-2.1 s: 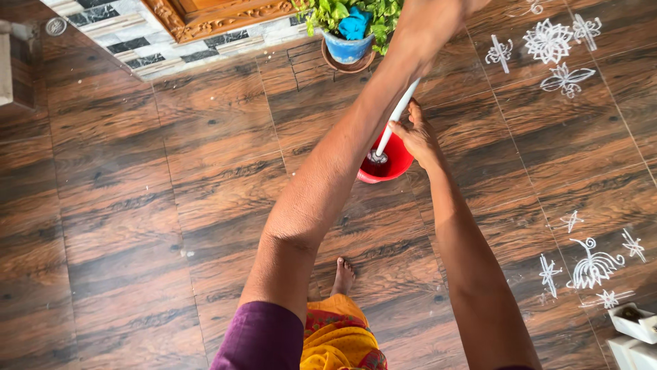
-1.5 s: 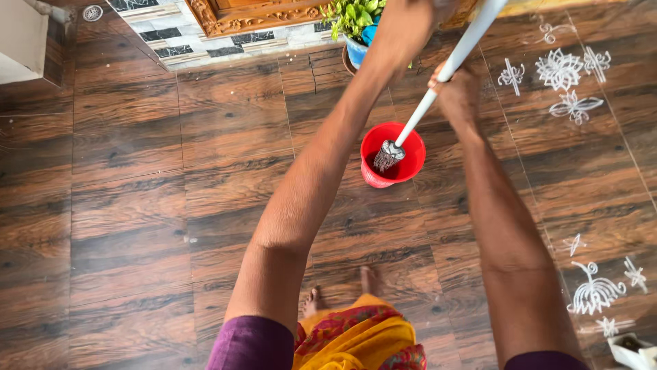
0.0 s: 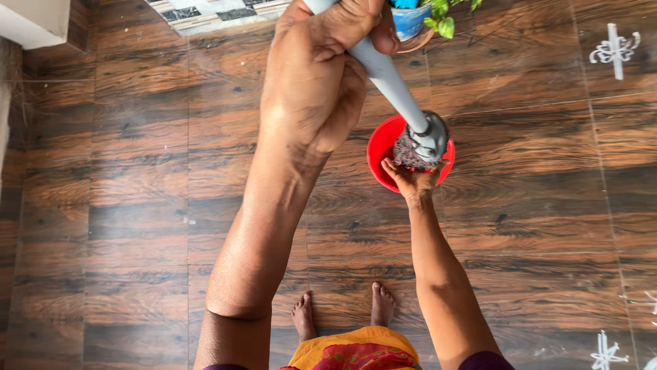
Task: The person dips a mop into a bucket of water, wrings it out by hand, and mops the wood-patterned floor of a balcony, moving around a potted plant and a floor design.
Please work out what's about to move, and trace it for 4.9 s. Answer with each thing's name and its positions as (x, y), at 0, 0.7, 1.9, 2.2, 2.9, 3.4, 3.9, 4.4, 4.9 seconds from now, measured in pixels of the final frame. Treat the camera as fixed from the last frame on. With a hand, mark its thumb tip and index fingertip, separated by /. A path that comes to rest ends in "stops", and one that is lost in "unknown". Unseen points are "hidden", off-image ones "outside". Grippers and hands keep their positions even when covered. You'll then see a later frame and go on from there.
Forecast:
string mop with gray handle: (400, 98) (407, 101) (357, 90) (370, 93) (357, 92) (359, 94) (368, 84) (347, 90) (346, 90)
left hand: outside/(371, 12) outside/(342, 26) outside/(249, 35) outside/(247, 33) (261, 9)/(279, 22) (265, 16)/(275, 38) (246, 11)/(257, 37) (201, 25)/(228, 68) (220, 26)/(242, 52)
right hand: (449, 157)/(407, 149) (455, 135)/(432, 126) (453, 139)/(433, 130) (457, 132)/(438, 117) (433, 121)/(432, 118) (431, 117)/(428, 113) (462, 141)/(433, 128) (464, 112)/(438, 95) (430, 103)/(424, 102)

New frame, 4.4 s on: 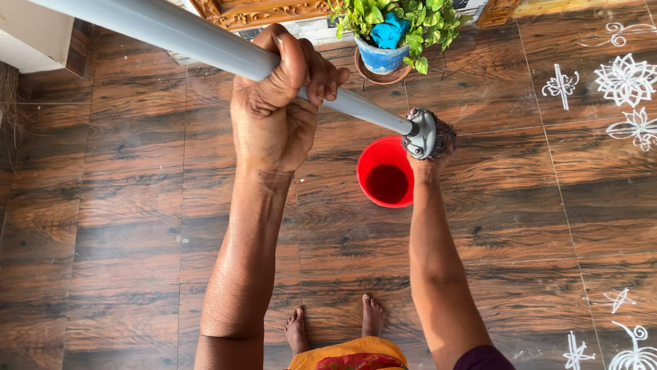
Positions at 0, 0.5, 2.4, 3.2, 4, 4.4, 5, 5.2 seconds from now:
string mop with gray handle: (359, 108) (358, 108) (597, 88) (569, 208) (624, 196) outside outside outside
left hand: (289, 45)/(297, 79) (294, 47)/(302, 68) outside outside (648, 250)/(652, 243) outside outside outside
right hand: (455, 132)/(431, 117) (424, 124)/(418, 123) unknown

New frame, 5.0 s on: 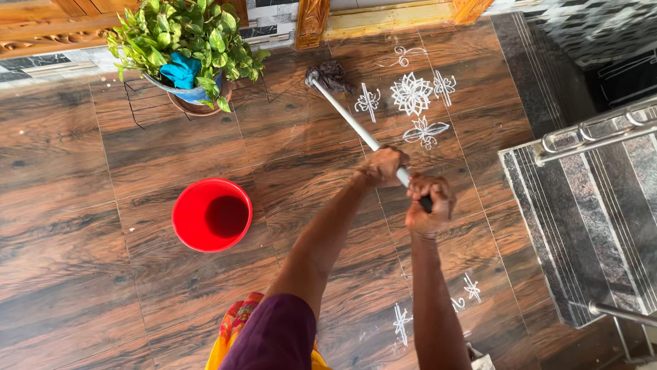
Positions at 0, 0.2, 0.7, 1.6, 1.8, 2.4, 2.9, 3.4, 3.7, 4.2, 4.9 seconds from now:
string mop with gray handle: (359, 129) (359, 128) (356, 181) (344, 119) (342, 94) (363, 182) (386, 154) (390, 137) (389, 181) (409, 155) (415, 74)
left hand: (413, 177)/(402, 170) (399, 172)/(394, 165) (413, 215)/(407, 211) (391, 157)/(387, 147) (387, 135)/(379, 127) (426, 209)/(423, 203) (426, 196)/(424, 192) (426, 192)/(425, 183) (448, 236)/(445, 224) (465, 201)/(456, 193) (442, 128)/(438, 121)
right hand: (441, 188)/(428, 194) (430, 180)/(419, 187) (450, 257)/(435, 262) (413, 169)/(401, 173) (411, 141)/(400, 146) (476, 251)/(459, 253) (446, 227)/(431, 227) (435, 192)/(423, 196) (469, 240)/(457, 242) (495, 206)/(475, 212) (463, 120)/(457, 125)

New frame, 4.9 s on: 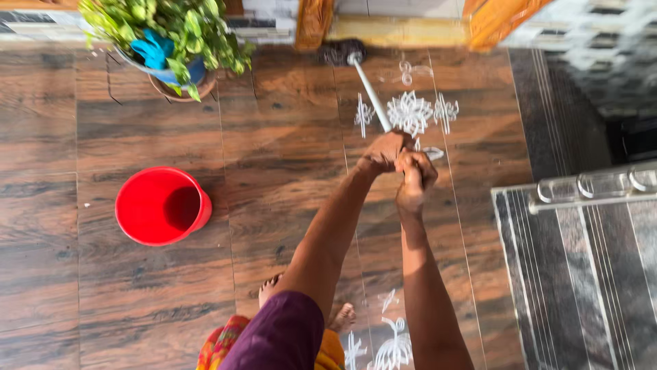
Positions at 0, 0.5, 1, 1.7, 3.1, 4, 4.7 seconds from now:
string mop with gray handle: (377, 106) (349, 157) (341, 118) (387, 144) (466, 121) (489, 110) (426, 113)
left hand: (407, 168)/(404, 159) (396, 214)/(391, 205) (377, 167)/(371, 164) (405, 179)/(409, 169) (466, 139)/(468, 139) (496, 141)/(495, 136) (427, 134)/(426, 138)
right hand: (409, 167)/(403, 172) (403, 233)/(403, 235) (371, 184)/(378, 186) (455, 203)/(449, 216) (600, 166)/(586, 177) (630, 165)/(615, 171) (559, 159)/(545, 169)

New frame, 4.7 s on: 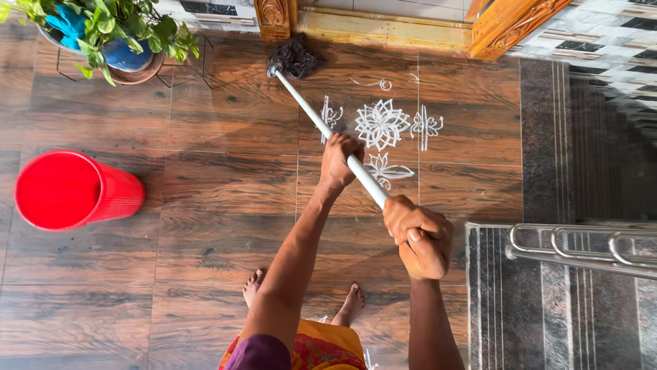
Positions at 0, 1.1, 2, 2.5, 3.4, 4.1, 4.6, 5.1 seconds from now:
string mop with gray handle: (326, 132) (332, 94) (438, 160) (502, 226) (402, 207) (422, 224) (483, 260) (438, 227)
left hand: (360, 149)/(358, 153) (374, 120)/(365, 121) (435, 184)/(441, 184) (504, 271)/(501, 265) (427, 223)/(425, 224) (424, 249)/(429, 244) (475, 289)/(480, 286) (459, 262)/(460, 256)
right hand: (417, 231)/(407, 238) (440, 189)/(422, 197) (515, 295)/(497, 294) outside (570, 341)/(542, 340) outside outside outside

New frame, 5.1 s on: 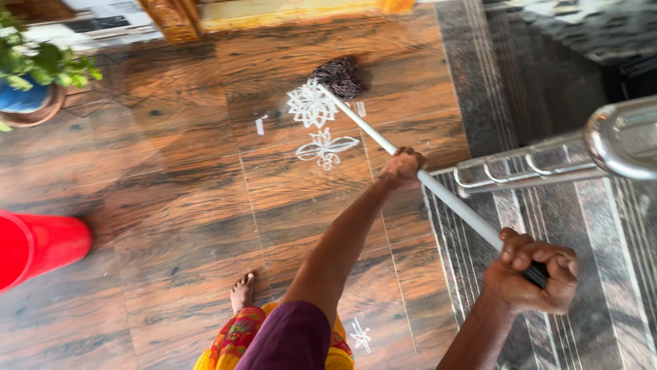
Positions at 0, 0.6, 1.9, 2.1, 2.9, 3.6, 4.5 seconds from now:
string mop with gray handle: (388, 147) (326, 169) (401, 154) (369, 174) (389, 121) (413, 72) (418, 63)
left hand: (422, 180)/(423, 174) (366, 185)/(362, 184) (425, 238)/(421, 221) (404, 263)/(409, 246) (396, 203)/(401, 190) (415, 146)/(417, 145) (422, 147)/(422, 137)
right hand: (575, 269)/(537, 262) (505, 255)/(478, 261) (421, 221)/(408, 230) (380, 258)/(375, 263) (384, 184)/(372, 193) (403, 120)/(400, 127) (406, 131)/(402, 143)

